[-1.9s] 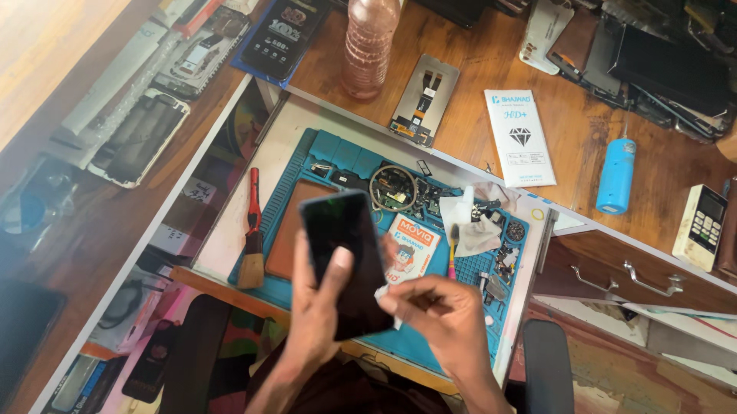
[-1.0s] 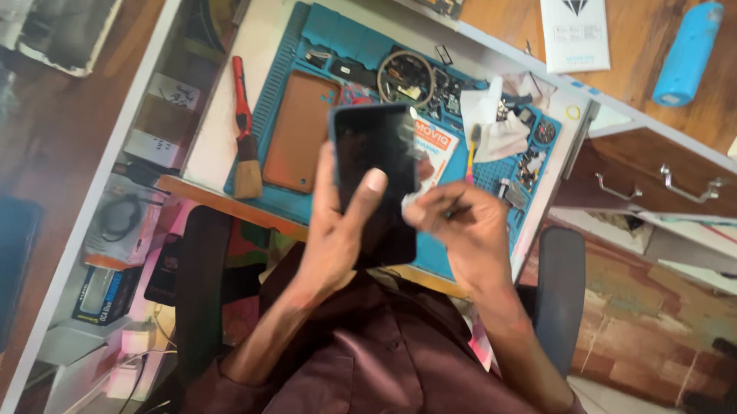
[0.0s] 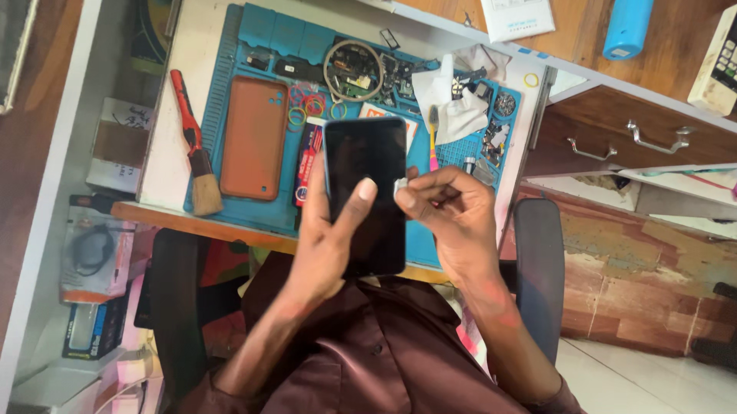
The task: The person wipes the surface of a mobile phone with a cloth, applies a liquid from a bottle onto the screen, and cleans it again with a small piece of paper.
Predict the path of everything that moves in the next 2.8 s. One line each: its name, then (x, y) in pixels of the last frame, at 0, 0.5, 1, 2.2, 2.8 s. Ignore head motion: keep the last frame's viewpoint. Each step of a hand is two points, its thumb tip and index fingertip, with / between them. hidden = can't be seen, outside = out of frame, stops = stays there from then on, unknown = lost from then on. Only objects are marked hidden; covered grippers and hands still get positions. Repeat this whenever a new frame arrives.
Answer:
black smartphone with blue edges: (366, 195) (350, 186) (334, 182) (352, 213) (322, 193)
small white wipe: (401, 186) (388, 204) (381, 218) (384, 159) (361, 200)
left hand: (369, 181)/(350, 137) (347, 171)/(326, 126) (330, 174)/(333, 144) (345, 193)/(344, 150) (313, 174)/(309, 135)
right hand: (402, 205)/(412, 193) (393, 222)/(402, 212) (387, 231)/(393, 217) (391, 179)/(396, 162) (365, 218)/(381, 201)

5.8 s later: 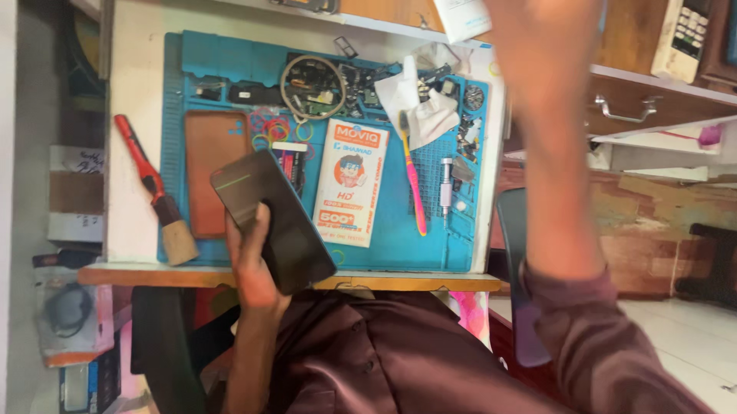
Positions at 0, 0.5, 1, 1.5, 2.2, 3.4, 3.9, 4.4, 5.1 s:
black smartphone with blue edges: (274, 222) (248, 195) (236, 202) (254, 203) (275, 198) (323, 218) (307, 199) (277, 197) (259, 210)
small white wipe: hidden (351, 227) (328, 234) (326, 258) (290, 227) (306, 178) (312, 247) (300, 298) (315, 272)
left hand: (260, 213)/(256, 184) (207, 183)/(256, 130) (150, 199)/(227, 137) (162, 197)/(246, 148) (222, 210)/(219, 134) (263, 199)/(296, 137) (257, 188)/(289, 142) (199, 170)/(212, 109) (157, 178)/(199, 113)

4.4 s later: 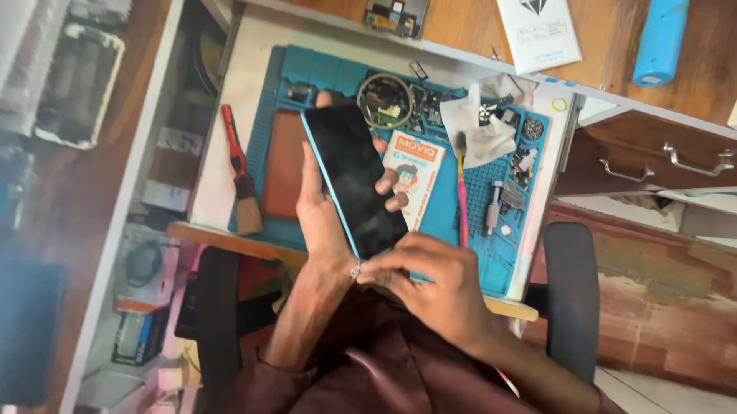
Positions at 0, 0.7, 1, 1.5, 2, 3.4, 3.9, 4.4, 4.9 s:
black smartphone with blue edges: (355, 182) (342, 186) (380, 217) (375, 241) (382, 248) (392, 265) (389, 252) (388, 253) (383, 243)
small white wipe: (357, 270) (374, 250) (415, 169) (405, 163) (403, 188) (403, 191) (439, 197) (432, 189) (392, 217)
left hand: (302, 146)/(321, 102) (275, 145)/(315, 102) (327, 164)/(376, 123) (339, 188)/(391, 154) (360, 195)/(413, 175) (385, 203)/(434, 222) (377, 192)/(427, 199) (365, 193)/(413, 171) (345, 189)/(393, 166)
right hand: (367, 279)/(367, 266) (397, 253)/(380, 244) (421, 176)/(420, 163) (410, 167)/(407, 157) (419, 181)/(411, 177) (428, 203)/(419, 189) (451, 198)/(446, 185) (450, 194)/(436, 180) (416, 228)/(395, 208)

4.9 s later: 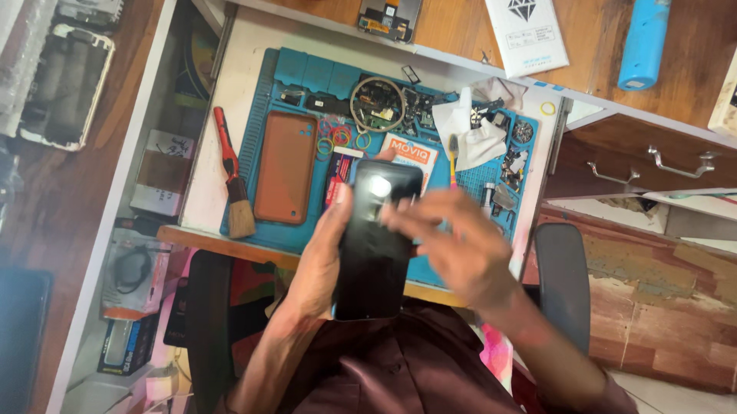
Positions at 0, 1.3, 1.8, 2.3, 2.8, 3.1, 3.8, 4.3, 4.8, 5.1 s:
black smartphone with blue edges: (377, 239) (367, 225) (360, 226) (377, 232) (372, 234) (371, 234) (383, 241) (375, 222) (400, 222) (348, 200)
small white wipe: (386, 213) (343, 212) (363, 185) (380, 190) (339, 178) (364, 144) (382, 171) (399, 191) (417, 161) (394, 245)
left hand: (338, 184)/(387, 161) (309, 175)/(365, 147) (303, 175)/(351, 140) (325, 177)/(372, 146) (308, 179)/(370, 147) (323, 183)/(387, 167) (350, 187)/(406, 180) (322, 172)/(369, 137) (361, 175)/(400, 147) (292, 158)/(335, 116)
right hand: (410, 223)/(389, 203) (365, 246)/(341, 221) (388, 216)/(362, 196) (391, 214)/(378, 201) (355, 200)/(340, 185) (371, 156)/(365, 144) (420, 171)/(396, 165) (428, 205)/(403, 193) (436, 179)/(423, 165) (408, 252)/(399, 233)

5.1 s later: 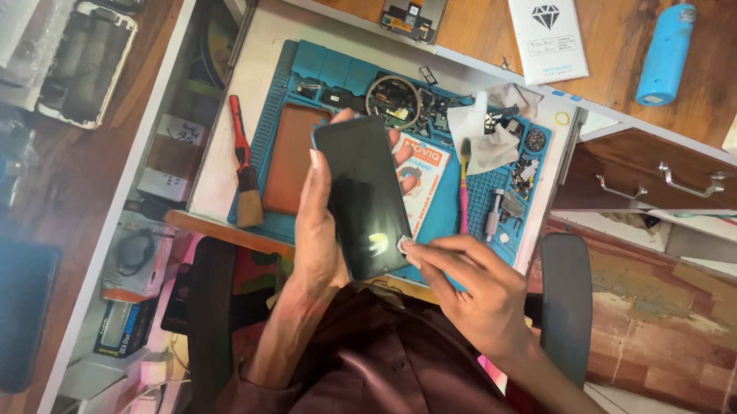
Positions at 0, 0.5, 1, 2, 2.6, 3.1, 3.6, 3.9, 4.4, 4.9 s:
black smartphone with blue edges: (363, 198) (362, 198) (352, 190) (385, 224) (358, 232) (334, 230) (270, 236) (263, 238) (273, 236) (314, 245)
small white wipe: (405, 245) (408, 219) (376, 261) (371, 196) (384, 274) (337, 291) hidden hidden hidden hidden
red and dark blue glue tube: (356, 169) (356, 169) (356, 169) (356, 169) (356, 169) (356, 169) (356, 169) (324, 200) (407, 213) (407, 213)
left hand: (311, 152)/(353, 113) (302, 155)/(340, 112) (291, 157)/(318, 113) (330, 183)/(371, 146) (305, 190)/(349, 172) (292, 190)/(332, 171) (204, 200)/(229, 178) (193, 205)/(213, 184) (248, 196)/(225, 174) (324, 201)/(320, 188)
right hand: (418, 253)/(411, 234) (423, 229)/(420, 214) (394, 262)/(383, 255) (374, 211)/(378, 197) (401, 263)/(390, 259) (358, 277)/(346, 277) (384, 217)/(376, 184) (348, 225)/(343, 191) (376, 185)/(371, 174) (361, 192)/(358, 183)

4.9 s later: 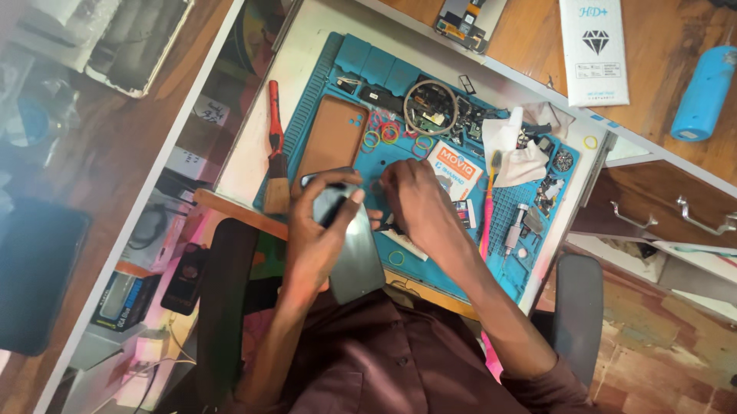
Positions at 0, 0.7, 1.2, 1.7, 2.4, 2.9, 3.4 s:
black smartphone with blue edges: (344, 236) (342, 204) (426, 243) (442, 252) (384, 207) (355, 209) (319, 211)
pink rubber band: hidden (405, 213) (545, 226) (471, 258) (405, 203) (373, 202) (334, 202)
left hand: (361, 193)/(356, 180) (375, 196)/(361, 202) (453, 231)/(437, 163) (464, 266)/(481, 232) (385, 154)/(389, 159) (336, 155)/(345, 153) (280, 157)/(312, 152)
right hand: (393, 190)/(390, 180) (468, 260)/(484, 256) (516, 256)/(523, 156) (456, 303)/(436, 225) (456, 235)/(442, 205) (407, 266)/(405, 230) (415, 199)/(401, 177)

